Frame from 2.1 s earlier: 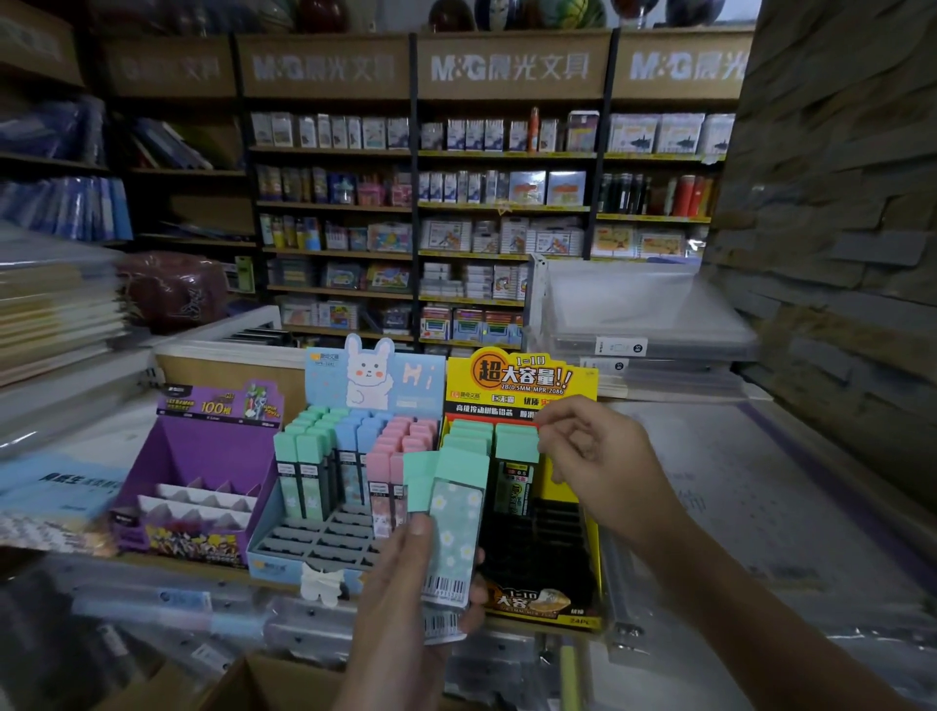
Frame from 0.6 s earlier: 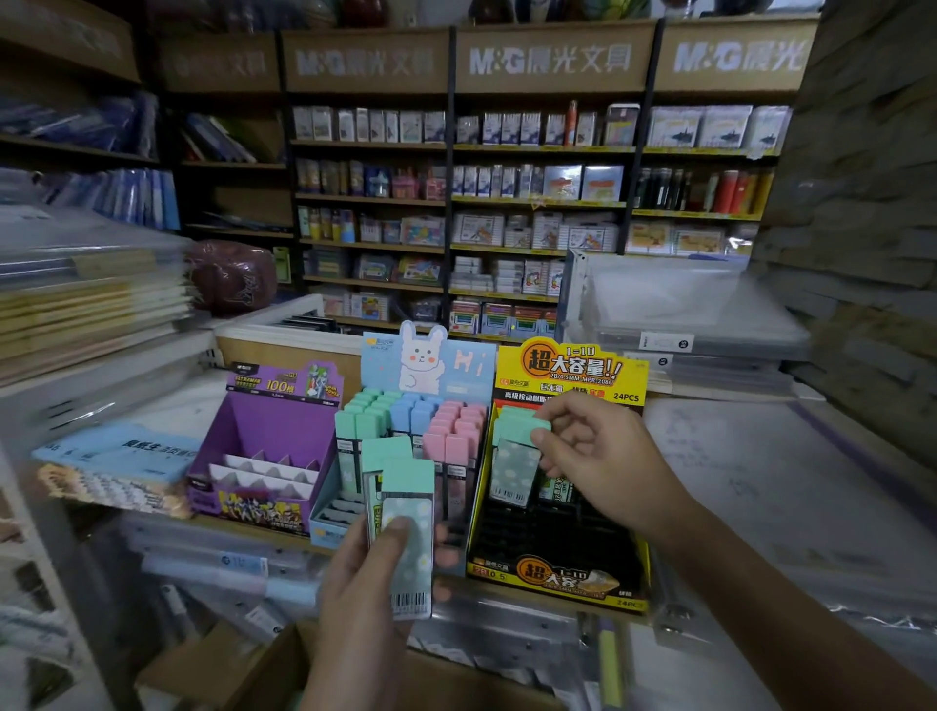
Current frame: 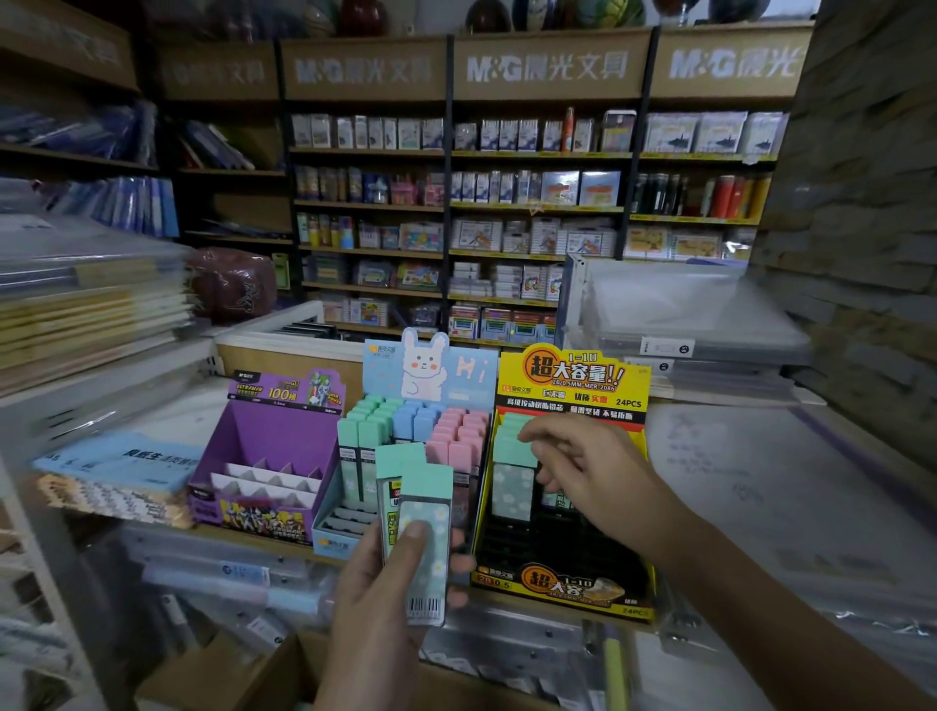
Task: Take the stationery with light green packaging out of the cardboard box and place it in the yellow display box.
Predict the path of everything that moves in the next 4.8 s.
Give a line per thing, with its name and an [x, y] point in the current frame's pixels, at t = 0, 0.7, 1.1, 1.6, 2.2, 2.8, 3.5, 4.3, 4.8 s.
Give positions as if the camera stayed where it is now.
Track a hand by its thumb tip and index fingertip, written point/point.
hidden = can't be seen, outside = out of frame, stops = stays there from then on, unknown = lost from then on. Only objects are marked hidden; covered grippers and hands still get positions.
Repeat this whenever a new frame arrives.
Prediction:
light green floral pencil lead case: [423, 544] [474, 538] [491, 514] [527, 460] [516, 479] stops
light green pencil lead case with printed label: [392, 506] [434, 506] [442, 509] [401, 548] [400, 550] [408, 538] [496, 453] [568, 419] [564, 459]
left hand: [424, 531]/[435, 505] [477, 535]/[475, 509] [457, 528]/[470, 516] [408, 554]/[414, 523] [405, 552]/[411, 525] [414, 538]/[417, 517] [511, 445]/[485, 381] [578, 411]/[582, 374] [575, 429]/[590, 418]
right hand: [539, 445]/[519, 439] [521, 456]/[513, 461] [518, 471]/[521, 461] [544, 434]/[546, 416] [532, 455]/[532, 436] [532, 461]/[521, 449] [623, 452]/[621, 452] [727, 514]/[728, 522] [728, 518]/[727, 522]

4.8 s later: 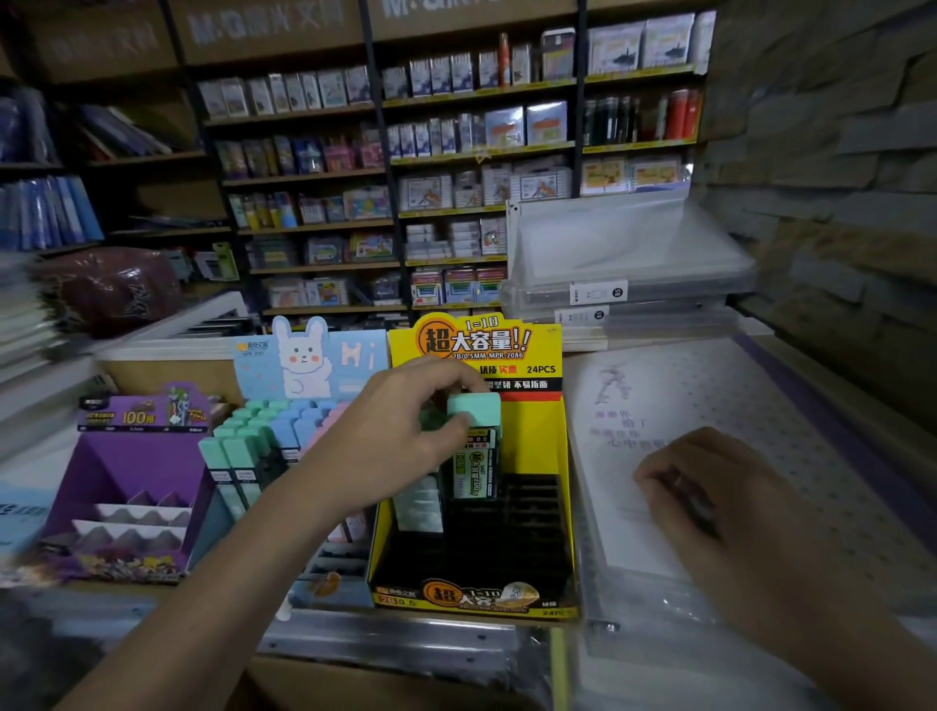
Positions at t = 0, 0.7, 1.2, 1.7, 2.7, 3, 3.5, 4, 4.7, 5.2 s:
left hand: [472, 413]/[487, 397] [457, 405]/[472, 394] [459, 409]/[479, 404] [466, 427]/[482, 403] [292, 562]/[294, 559] outside outside outside outside outside
right hand: [651, 493]/[648, 501] [651, 496]/[645, 501] [653, 496]/[646, 499] [649, 492]/[648, 501] [506, 568]/[490, 565] outside outside outside outside outside

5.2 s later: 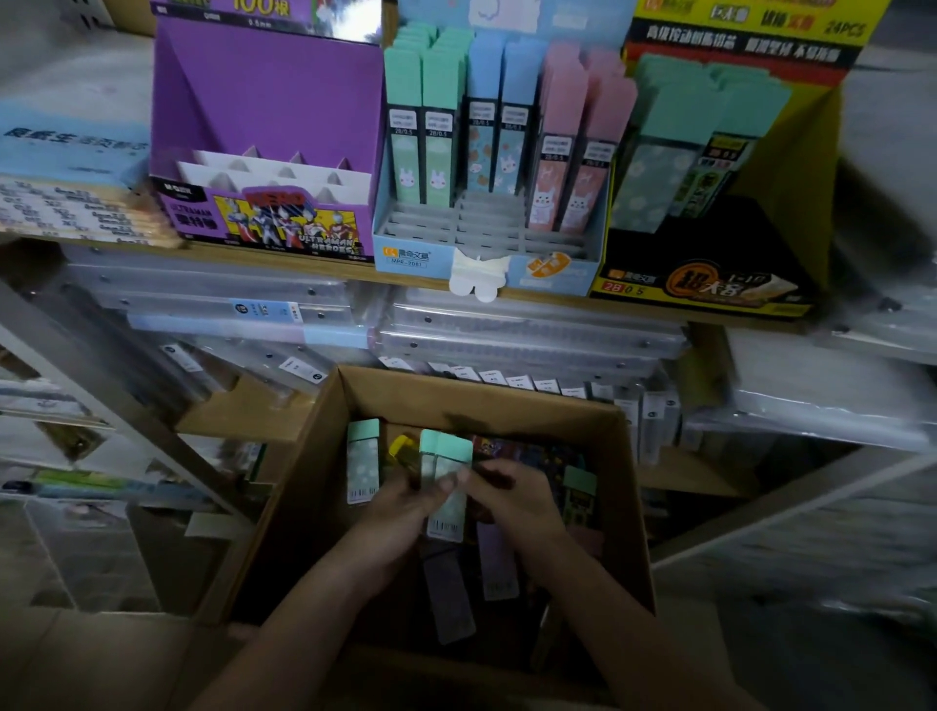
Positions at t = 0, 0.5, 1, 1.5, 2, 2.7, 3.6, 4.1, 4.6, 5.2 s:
light green floral pencil lead case: [429, 476] [398, 462] [386, 468] [379, 471] [342, 482] [281, 497] [324, 481] [462, 414] [612, 271] [547, 227]
light green floral pencil lead case: [449, 488] [420, 482] [407, 491] [401, 493] [357, 485] [298, 497] [346, 480] [483, 416] [643, 278] [584, 223]
light green pencil lead case with printed label: [580, 500] [552, 496] [525, 492] [483, 478] [380, 497] [331, 509] [381, 488] [510, 439] [674, 316] [618, 276]
light green floral pencil lead case: [363, 460] [363, 460] [363, 460] [363, 460] [363, 460] [363, 460] [437, 448] [625, 424] outside [893, 71]
left hand: [456, 475]/[453, 468] [423, 477]/[427, 463] [412, 485]/[415, 469] [412, 492]/[417, 471] [396, 517]/[395, 480] [350, 522]/[340, 481] [405, 506]/[390, 469] [577, 462]/[537, 389] [725, 281]/[670, 243] [653, 232]/[612, 240]
right hand: [463, 473]/[463, 475] [557, 489]/[557, 439] [521, 511]/[530, 461] [459, 475]/[479, 459] [410, 467]/[404, 477] [378, 465]/[385, 439] [435, 482]/[433, 426] [590, 434]/[568, 412] [839, 159]/[854, 189] [764, 101]/[789, 72]

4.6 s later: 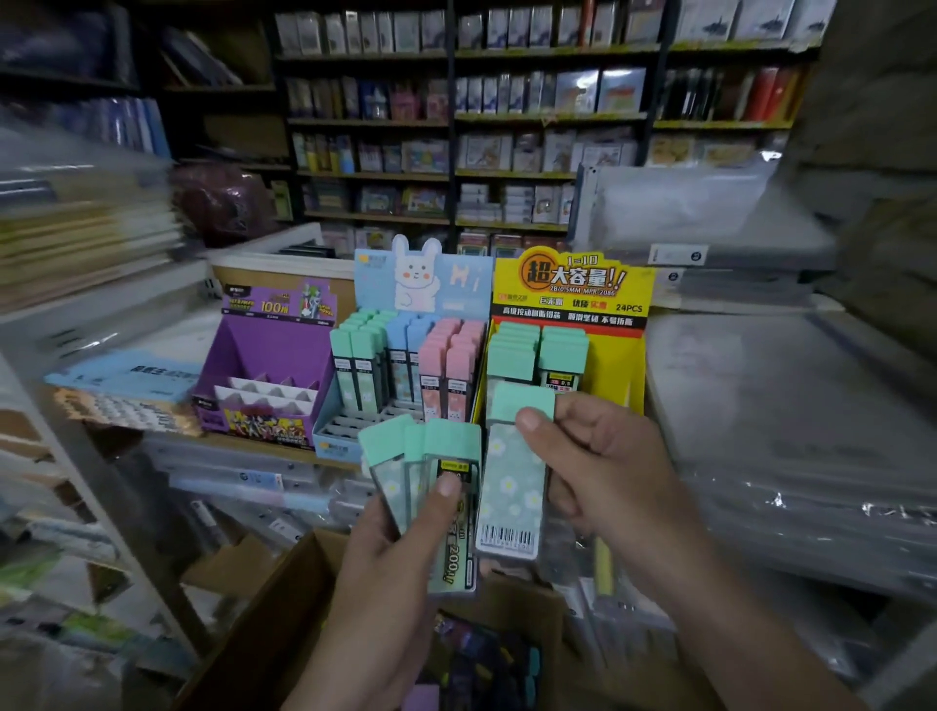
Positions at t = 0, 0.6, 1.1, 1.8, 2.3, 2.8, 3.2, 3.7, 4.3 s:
light green floral pencil lead case: [389, 476] [357, 448] [355, 443] [374, 435] [419, 420] [427, 411] [415, 411] stops
light green floral pencil lead case: [417, 481] [388, 443] [385, 437] [405, 426] [452, 416] [472, 449] [457, 450] stops
light green pencil lead case with printed label: [452, 507] [419, 477] [421, 470] [442, 461] [494, 453] [587, 352] [572, 369] [568, 385] [568, 392]
light green floral pencil lead case: [515, 471] [513, 377] [493, 395] [483, 390] [505, 361] stops
left hand: [459, 486]/[457, 455] [412, 453]/[430, 450] [412, 447]/[433, 448] [425, 436]/[450, 434] [469, 418]/[495, 419] [483, 422]/[486, 410] [458, 438]/[469, 421] stops
right hand: [523, 413]/[521, 434] [537, 363]/[542, 350] [519, 384]/[522, 371] [520, 383]/[546, 370] [521, 393]/[523, 381] [624, 311]/[630, 305] [601, 337]/[604, 331] [599, 347]/[594, 337] [595, 349]/[590, 336]

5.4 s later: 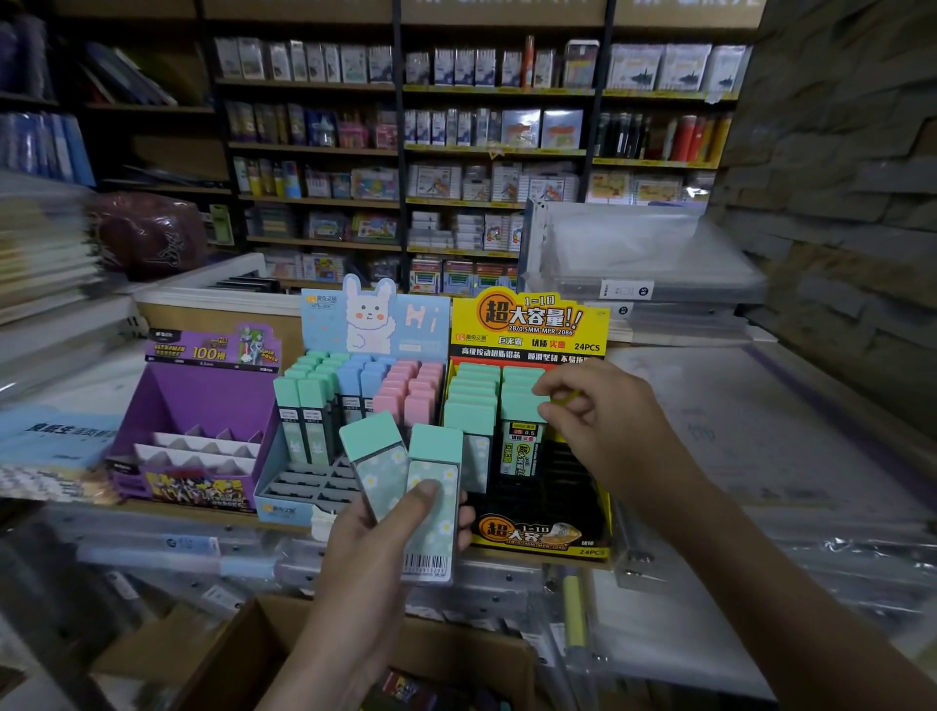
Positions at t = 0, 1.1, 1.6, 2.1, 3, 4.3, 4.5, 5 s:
light green floral pencil lead case: [381, 469] [363, 475] [340, 467] [346, 468] [357, 469] [379, 457] [407, 441] [445, 451]
light green floral pencil lead case: [432, 503] [465, 434] [456, 427] [453, 441] [454, 438] [449, 458] [473, 438] [473, 438]
left hand: [434, 489]/[440, 466] [373, 455]/[392, 436] [346, 456]/[366, 440] [355, 463]/[371, 440] [364, 465]/[381, 438] [388, 460]/[383, 423] [414, 442]/[413, 401] [450, 455]/[456, 421]
right hand: [546, 403]/[536, 393] [502, 391]/[504, 369] [498, 396]/[499, 378] [486, 410]/[483, 388] [489, 407]/[490, 385] [474, 435]/[475, 412] [495, 415]/[486, 385] [620, 433]/[618, 438]

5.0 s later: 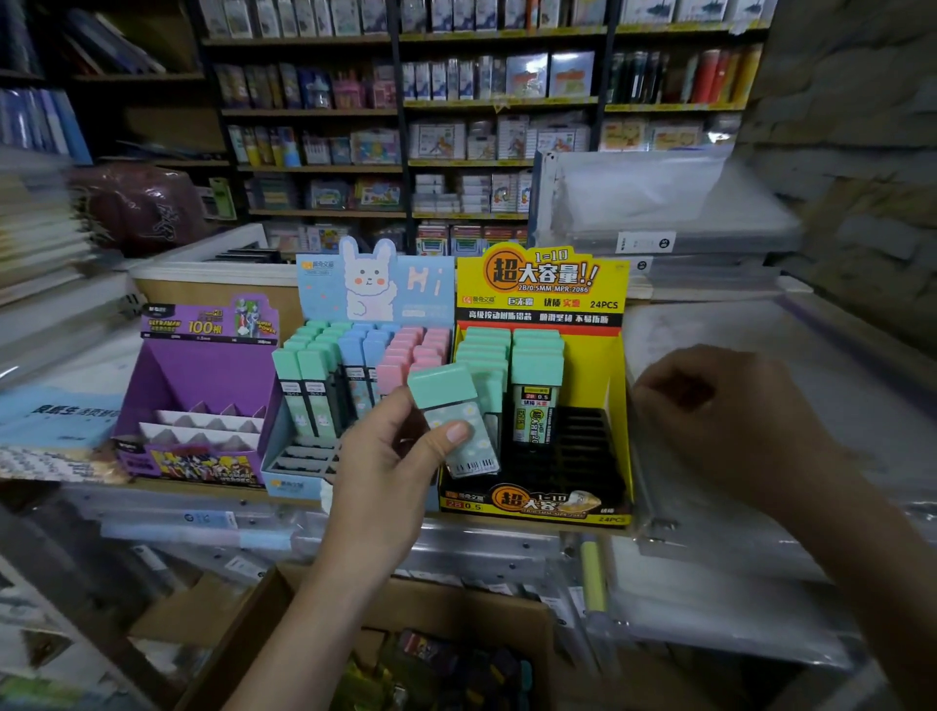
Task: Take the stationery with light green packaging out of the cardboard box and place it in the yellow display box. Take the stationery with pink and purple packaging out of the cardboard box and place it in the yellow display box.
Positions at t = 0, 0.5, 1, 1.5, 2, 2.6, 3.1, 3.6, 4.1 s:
light green floral pencil lead case: [455, 421] [467, 428] [469, 432] [473, 433] stops
left hand: [460, 425]/[465, 389] [463, 432]/[446, 413] [468, 442]/[447, 425] [469, 453]/[456, 441] [378, 581]/[381, 565] outside outside outside outside
right hand: [642, 396]/[641, 401] [646, 406]/[648, 412] [651, 404]/[656, 421] [650, 404]/[650, 413] [551, 513]/[558, 516] outside outside outside outside

